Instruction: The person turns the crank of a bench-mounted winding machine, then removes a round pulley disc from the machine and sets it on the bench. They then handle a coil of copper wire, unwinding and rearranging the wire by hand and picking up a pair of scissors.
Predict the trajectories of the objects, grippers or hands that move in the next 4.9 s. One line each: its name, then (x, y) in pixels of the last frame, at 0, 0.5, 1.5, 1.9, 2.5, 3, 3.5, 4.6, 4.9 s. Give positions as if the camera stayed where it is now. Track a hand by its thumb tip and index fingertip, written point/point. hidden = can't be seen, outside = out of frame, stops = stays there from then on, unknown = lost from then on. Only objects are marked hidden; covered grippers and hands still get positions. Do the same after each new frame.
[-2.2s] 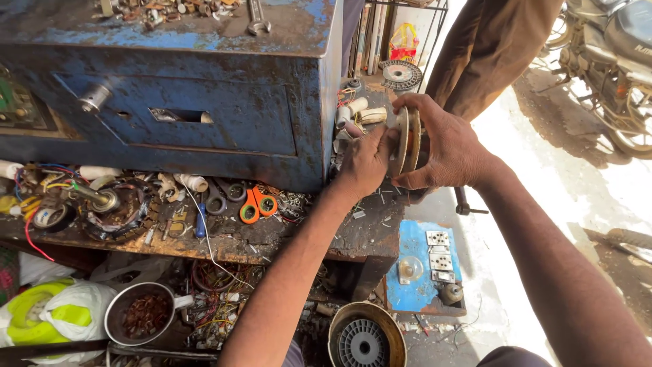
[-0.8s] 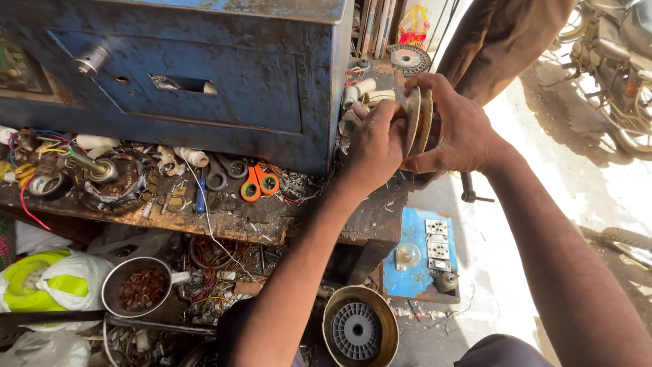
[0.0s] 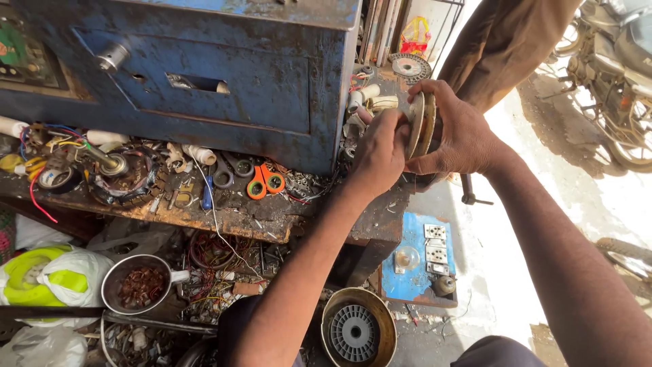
cream round disc (outer plate): (416, 124) (414, 126) (416, 124) (415, 124) (415, 125) (457, 158) (436, 279) (389, 180) (406, 192)
cream round disc (backing plate): (429, 125) (427, 126) (427, 126) (425, 125) (426, 126) hidden hidden (443, 280) (436, 277)
copper wire coil: hidden hidden (422, 128) (422, 127) (421, 128) hidden hidden (444, 274) (431, 272)
red rectangular coil former block: hidden hidden hidden hidden hidden hidden hidden (444, 272) (430, 271)
left hand: (405, 127)/(402, 118) (399, 107)/(406, 110) (409, 117)/(405, 116) (403, 114)/(397, 116) (389, 129)/(382, 134) (363, 199)/(360, 182) (434, 344)/(416, 235) (396, 216)/(376, 148) (442, 277)/(433, 208)
right hand: (408, 168)/(414, 92) (408, 167)/(413, 91) (410, 167)/(415, 90) (410, 168)/(415, 90) (409, 170)/(412, 93) (441, 218)/(460, 98) (436, 327)/(409, 233) (473, 319)/(441, 225) (455, 317)/(433, 227)

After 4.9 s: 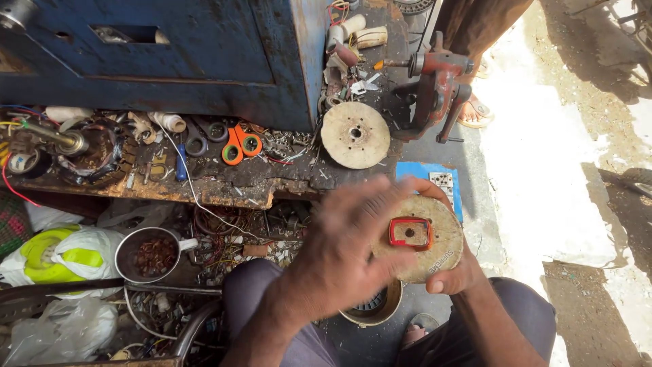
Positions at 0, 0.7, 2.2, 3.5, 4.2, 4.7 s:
cream round disc (backing plate): (420, 239) (386, 128) (358, 130) stops
copper wire coil: (411, 234) (326, 190) hidden (425, 268) (427, 273) (419, 271)
red rectangular coil former block: (410, 233) (317, 190) hidden (406, 272) (413, 277) (404, 268)
left hand: (411, 243)/(392, 166) (329, 209)/(287, 155) (411, 205)/(410, 190) (400, 283)/(344, 238) (415, 292)/(357, 246) (396, 279)/(347, 250)
right hand: (433, 282)/(415, 184) (339, 154)/(431, 79) (414, 217)/(418, 205) (461, 275)/(466, 275) (457, 282)/(464, 279) (456, 269)/(457, 273)

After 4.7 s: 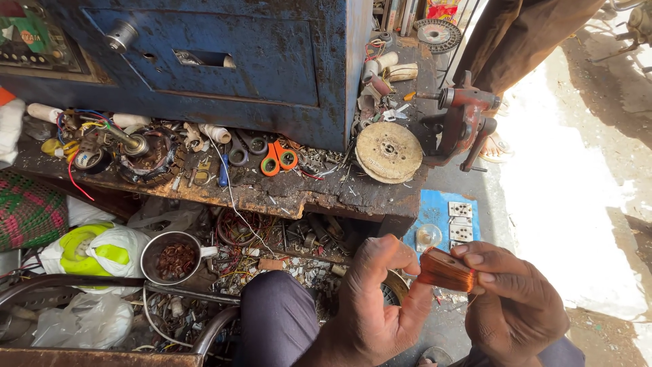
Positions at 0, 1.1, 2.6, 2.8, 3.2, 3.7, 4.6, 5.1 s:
copper wire coil: (447, 271) (451, 249) (443, 262) (443, 262) (455, 258) (460, 259) (451, 249) (457, 243)
red rectangular coil former block: (433, 267) (436, 250) (425, 260) (426, 260) (439, 257) (444, 257) hidden hidden
left hand: (426, 276)/(389, 238) (416, 259)/(399, 208) (422, 268)/(385, 225) (424, 271)/(392, 223) (436, 276)/(391, 208) (442, 274)/(407, 202) (431, 252)/(411, 195) (435, 247)/(401, 195)
right hand: (480, 276)/(482, 279) (464, 252)/(468, 237) (468, 272)/(476, 271) (468, 271)/(474, 274) (477, 270)/(489, 271) (488, 266)/(502, 267) (464, 264)/(479, 265) (469, 258)/(486, 261)

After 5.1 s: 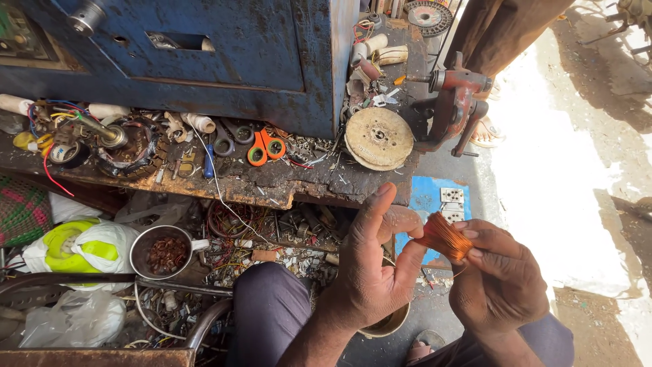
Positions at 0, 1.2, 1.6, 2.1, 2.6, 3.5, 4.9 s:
copper wire coil: (445, 238) (440, 186) (442, 186) (439, 192) (454, 189) (451, 194) (458, 193)
red rectangular coil former block: hidden (427, 188) (429, 184) (435, 186) (441, 187) (439, 190) (444, 191)
left hand: (423, 242)/(387, 190) (420, 194)/(377, 142) (420, 194)/(380, 145) (418, 201)/(383, 145) (434, 204)/(384, 139) (428, 202)/(388, 144) (431, 204)/(402, 171)
right hand: (457, 251)/(475, 255) (464, 199)/(473, 205) (463, 196)/(473, 201) (463, 205)/(473, 206) (466, 206)/(484, 206) (475, 203)/(489, 209) (478, 205)/(495, 210)

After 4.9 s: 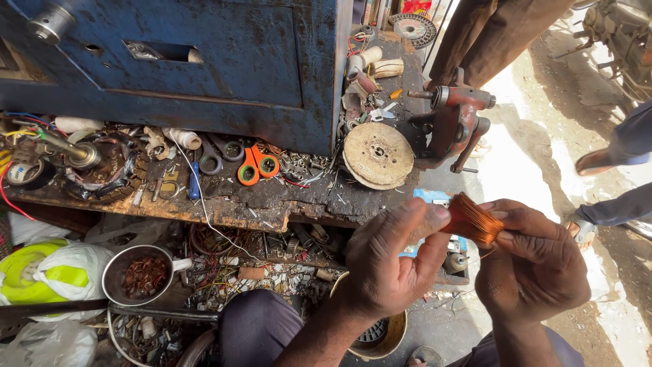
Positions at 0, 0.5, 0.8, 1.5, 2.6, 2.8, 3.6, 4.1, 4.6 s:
copper wire coil: (473, 220) (472, 218) (475, 221) (482, 216) (467, 225) (469, 224) (469, 204) (475, 215) (481, 216)
red rectangular coil former block: (457, 217) (457, 212) (460, 215) (468, 208) (453, 222) (455, 221) (457, 200) (460, 205) (466, 204)
left hand: (444, 232)/(418, 201) (444, 233)/(389, 174) (442, 239)/(400, 197) (455, 238)/(420, 208) (432, 227)/(441, 215) (437, 229)/(445, 211) (449, 221)/(431, 185) (446, 227)/(395, 174) (449, 230)/(411, 191)
right hand: (491, 231)/(509, 236) (485, 231)/(506, 240) (490, 230)/(511, 242) (495, 229)/(511, 233) (480, 227)/(465, 197) (482, 226)/(469, 203) (482, 219)/(501, 225) (488, 232)/(510, 234) (489, 226)/(509, 228)

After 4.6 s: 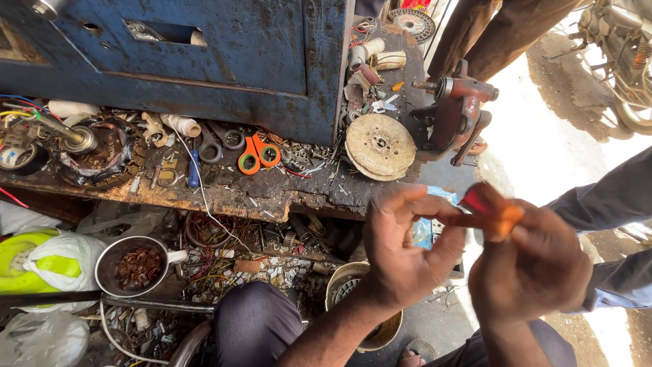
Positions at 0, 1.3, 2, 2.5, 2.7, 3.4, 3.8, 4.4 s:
copper wire coil: (491, 213) (465, 210) (437, 206) (431, 203) (430, 206) (453, 175) (446, 184) (462, 170)
red rectangular coil former block: (476, 201) (448, 204) (440, 209) (433, 206) (430, 211) (459, 189) (456, 194) (461, 195)
left hand: (458, 226)/(422, 186) (434, 223)/(445, 196) (414, 195)/(433, 183) (412, 189)/(428, 179) (404, 189)/(427, 184) (456, 220)/(455, 187) (425, 201)/(430, 187) (444, 209)/(446, 178)
right hand: (498, 223)/(518, 226) (477, 217)/(484, 209) (465, 214)/(471, 208) (451, 215)/(461, 206) (452, 217)/(463, 210) (465, 199)/(476, 194) (463, 201)/(471, 195) (467, 195)/(481, 188)

